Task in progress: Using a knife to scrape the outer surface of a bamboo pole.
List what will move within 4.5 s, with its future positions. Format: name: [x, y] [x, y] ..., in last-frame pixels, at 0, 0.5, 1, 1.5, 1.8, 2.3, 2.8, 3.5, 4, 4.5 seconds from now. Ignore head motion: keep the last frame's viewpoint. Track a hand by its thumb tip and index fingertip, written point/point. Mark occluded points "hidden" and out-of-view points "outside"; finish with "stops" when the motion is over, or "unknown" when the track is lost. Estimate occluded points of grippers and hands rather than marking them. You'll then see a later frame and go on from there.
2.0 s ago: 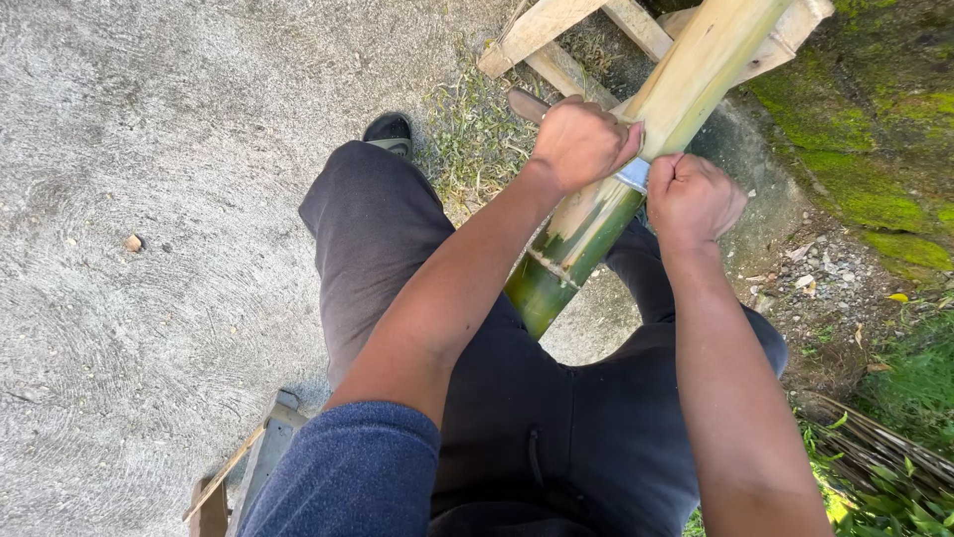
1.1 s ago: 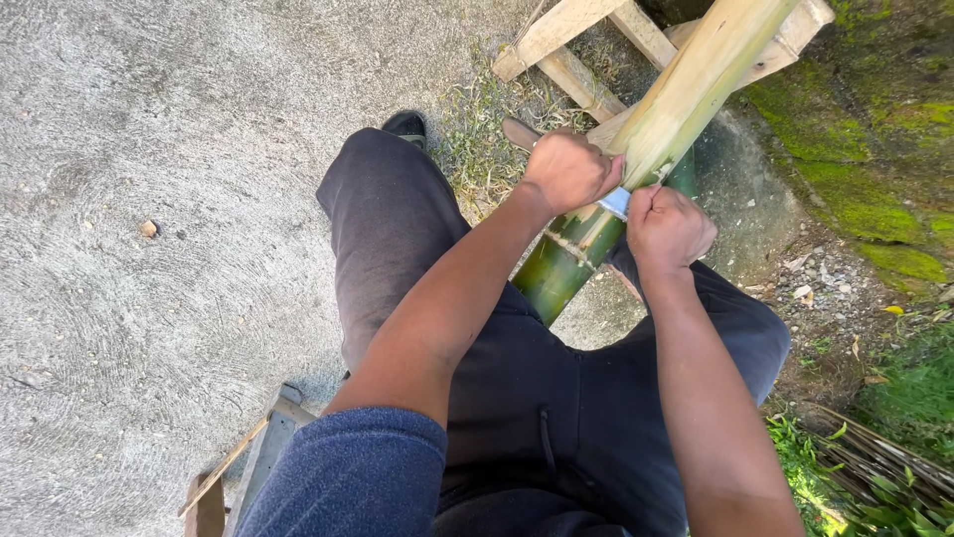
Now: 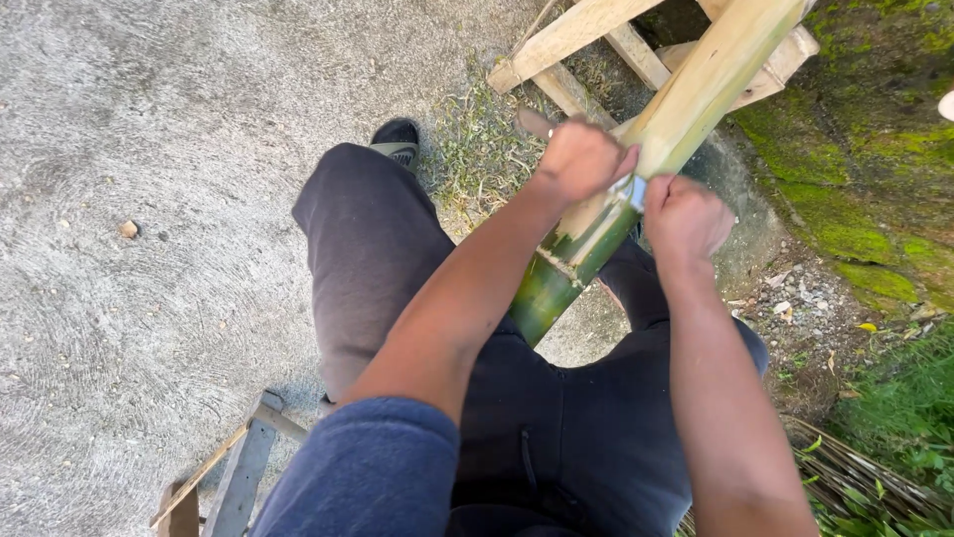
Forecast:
knife with wooden handle: [628, 186] [625, 176] [618, 199] [609, 228] [602, 240] [592, 255] [609, 232] [630, 180] [618, 198] [636, 176]
left hand: [637, 151]/[591, 176] [638, 138]/[597, 167] [626, 160]/[588, 188] [615, 190]/[577, 214] [608, 204]/[573, 225] [599, 221]/[563, 241] [619, 199]/[575, 213] [644, 142]/[605, 165] [627, 160]/[589, 185] [650, 138]/[609, 160]
right hand: [665, 172]/[663, 193] [673, 163]/[670, 188] [657, 184]/[658, 211] [646, 213]/[647, 239] [641, 224]/[640, 253] [630, 243]/[630, 268] [646, 218]/[648, 245] [677, 170]/[674, 192] [660, 184]/[659, 206] [681, 166]/[678, 190]

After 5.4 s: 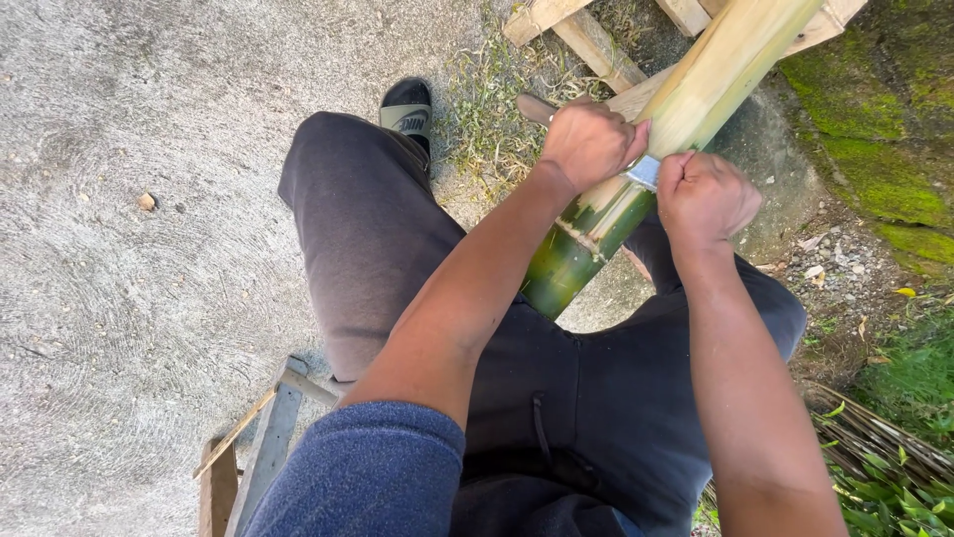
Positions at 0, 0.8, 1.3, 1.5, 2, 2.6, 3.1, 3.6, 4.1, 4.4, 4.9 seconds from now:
knife with wooden handle: [638, 169] [651, 148] [646, 152] [646, 156] [637, 172] [616, 202] [601, 226] [637, 171] [608, 206] [593, 225] [634, 150]
left hand: [652, 125]/[608, 156] [665, 103]/[622, 128] [657, 111]/[615, 139] [657, 114]/[615, 143] [649, 128]/[608, 155] [623, 162]/[588, 181] [606, 191]/[572, 208] [651, 130]/[607, 154] [614, 168]/[576, 190] [599, 186]/[562, 206] [646, 106]/[601, 134]
right hand: [688, 155]/[686, 178] [704, 131]/[700, 156] [699, 137]/[696, 167] [697, 141]/[696, 170] [689, 156]/[688, 181] [662, 183]/[663, 210] [643, 212]/[645, 236] [685, 153]/[684, 180] [650, 187]/[652, 214] [635, 207]/[636, 233] [686, 129]/[681, 157]

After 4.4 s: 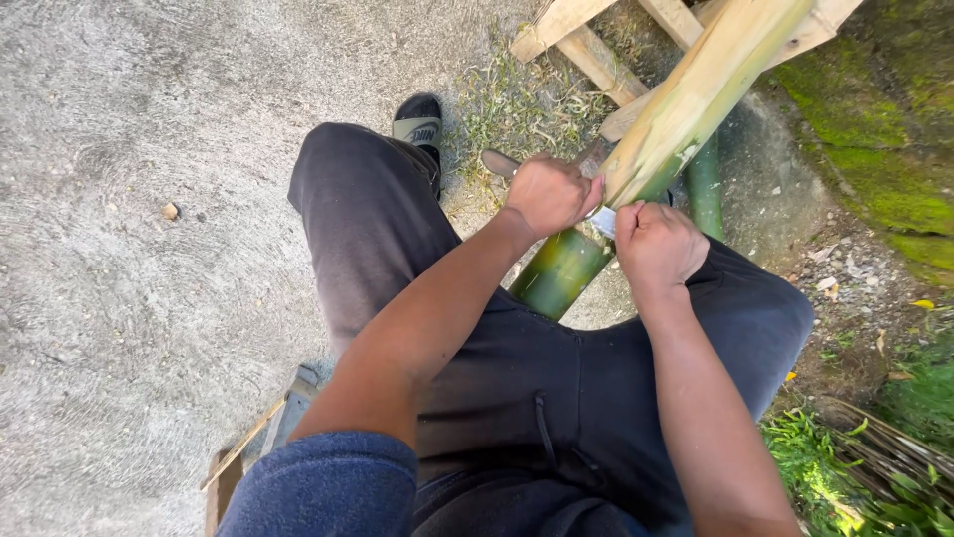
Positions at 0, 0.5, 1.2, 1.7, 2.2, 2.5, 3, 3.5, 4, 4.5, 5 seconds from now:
knife with wooden handle: [599, 219] [638, 146] [612, 179] [597, 200] [591, 218] [614, 192] [650, 146] [654, 139] [654, 134] [642, 145] [641, 150]
left hand: [604, 181]/[569, 202] [650, 104]/[606, 132] [617, 138]/[581, 167] [603, 160]/[564, 183] [596, 179]/[559, 202] [617, 152]/[573, 179] [663, 105]/[615, 130] [661, 95]/[616, 126] [658, 98]/[616, 122] [648, 103]/[608, 131] [647, 105]/[610, 133]
right hand: [640, 201]/[641, 227] [689, 125]/[685, 153] [657, 160]/[659, 184] [638, 182]/[640, 207] [630, 201]/[634, 226] [645, 170]/[652, 197] [698, 128]/[696, 158] [698, 120]/[699, 153] [708, 124]/[705, 149] [692, 126]/[691, 153] [691, 128]/[691, 157]

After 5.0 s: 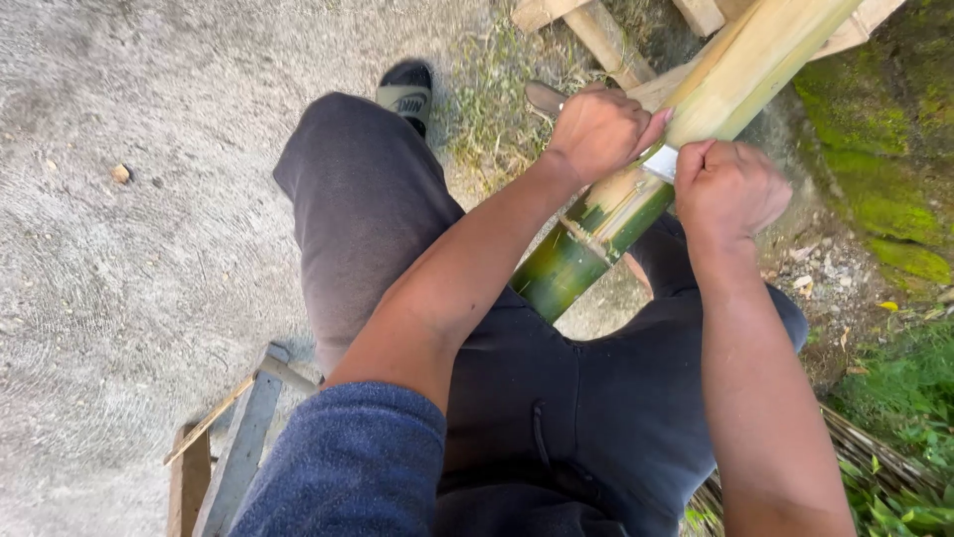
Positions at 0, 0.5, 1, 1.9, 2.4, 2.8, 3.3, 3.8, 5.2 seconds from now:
knife with wooden handle: [657, 161] [653, 163] [637, 188] [599, 232] [643, 187] [634, 189] [613, 215] [595, 230] [595, 229]
left hand: [670, 115]/[625, 139] [661, 125]/[617, 149] [648, 143]/[605, 166] [604, 197]/[567, 216] [652, 147]/[610, 164] [644, 147]/[601, 169] [619, 173]/[579, 193] [599, 193]/[560, 208] [599, 190]/[562, 203]
right hand: [713, 142]/[709, 173] [704, 150]/[701, 181] [690, 166]/[692, 195] [641, 217]/[644, 246] [692, 166]/[692, 196] [686, 172]/[683, 198] [658, 198]/[659, 226] [641, 210]/[642, 238] [634, 224]/[634, 251]

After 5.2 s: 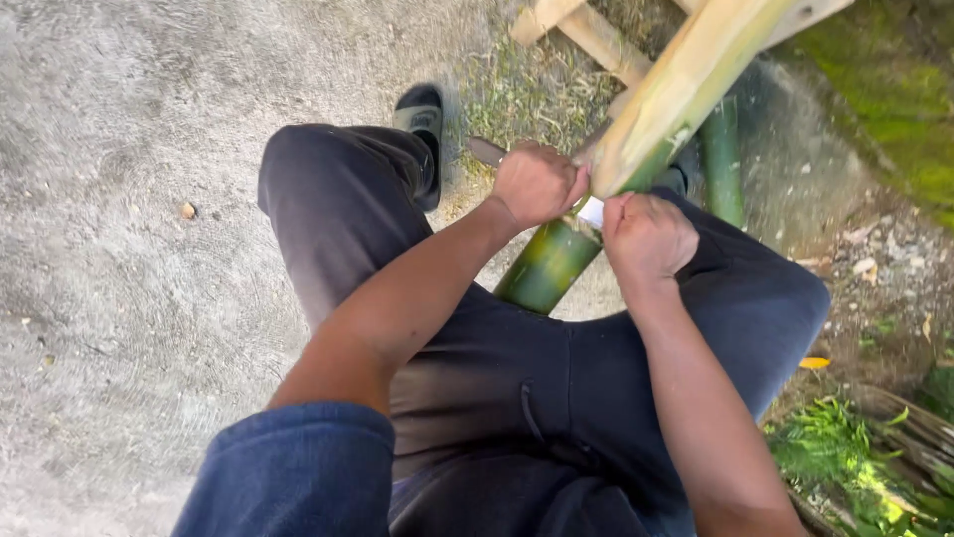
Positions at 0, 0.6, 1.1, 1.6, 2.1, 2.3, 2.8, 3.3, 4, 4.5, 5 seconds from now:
knife with wooden handle: [589, 210] [590, 216] [736, 22] [812, 101] [749, 114] [734, 117] [725, 121] [718, 131] [727, 138] [733, 141] [742, 118]
long partly scraped bamboo pole: [671, 101] [671, 101] [671, 101] [671, 101] [646, 81] [636, 85] [655, 79] [633, 93] [666, 71] [685, 41] [664, 59]
left hand: [588, 173]/[558, 190] [591, 178]/[551, 194] [713, 32]/[691, 80] [715, 205]/[732, 140] [589, 222]/[539, 195] [563, 195]/[537, 193] [615, 169]/[596, 162] [613, 143]/[572, 111] [721, 98]/outside [660, 154]/[699, 117] [562, 227]/[515, 204]
right hand: [625, 200]/[629, 227] [626, 194]/[631, 219] [716, 159]/[707, 152] [817, 126]/[752, 145] [739, 124]/[719, 139] [738, 123]/[715, 134] [724, 124]/[702, 135] [711, 132]/[692, 137] [721, 136]/[705, 147] [722, 140]/[712, 150] [720, 123]/[710, 134]

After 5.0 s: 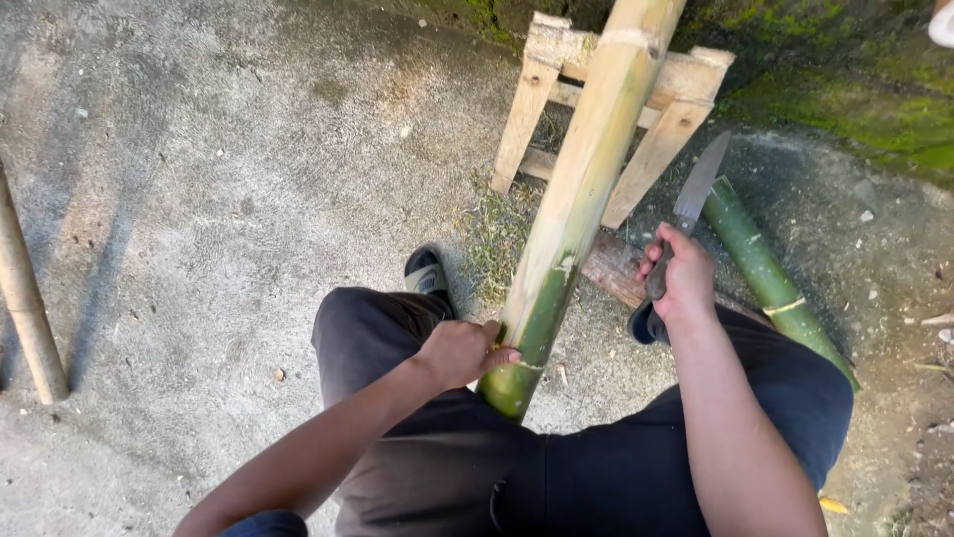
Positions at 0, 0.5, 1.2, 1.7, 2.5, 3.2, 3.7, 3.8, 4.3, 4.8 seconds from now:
knife with wooden handle: [686, 213] [694, 196] [712, 201] [666, 247] [571, 221] [577, 223] [571, 226] [576, 212] [567, 236] [561, 263]
long partly scraped bamboo pole: [578, 194] [596, 207] [589, 199] [556, 199] stops
left hand: [519, 357]/[485, 340] [471, 284]/[462, 274] [538, 336]/[524, 283] [585, 340]/[588, 275] [540, 209]/[515, 207] [565, 189]/[544, 202] [557, 190]/[539, 203] [564, 177]/[544, 192] [553, 200]/[534, 217] [544, 229]/[526, 245]
right hand: [664, 224]/[660, 234] [661, 226]/[659, 233] [672, 256]/[648, 248] [621, 287]/[609, 282] [625, 197]/[633, 228] [626, 202]/[623, 224] [621, 208]/[620, 234] [625, 189]/[629, 218] [614, 217]/[617, 239] [609, 244]/[616, 269]

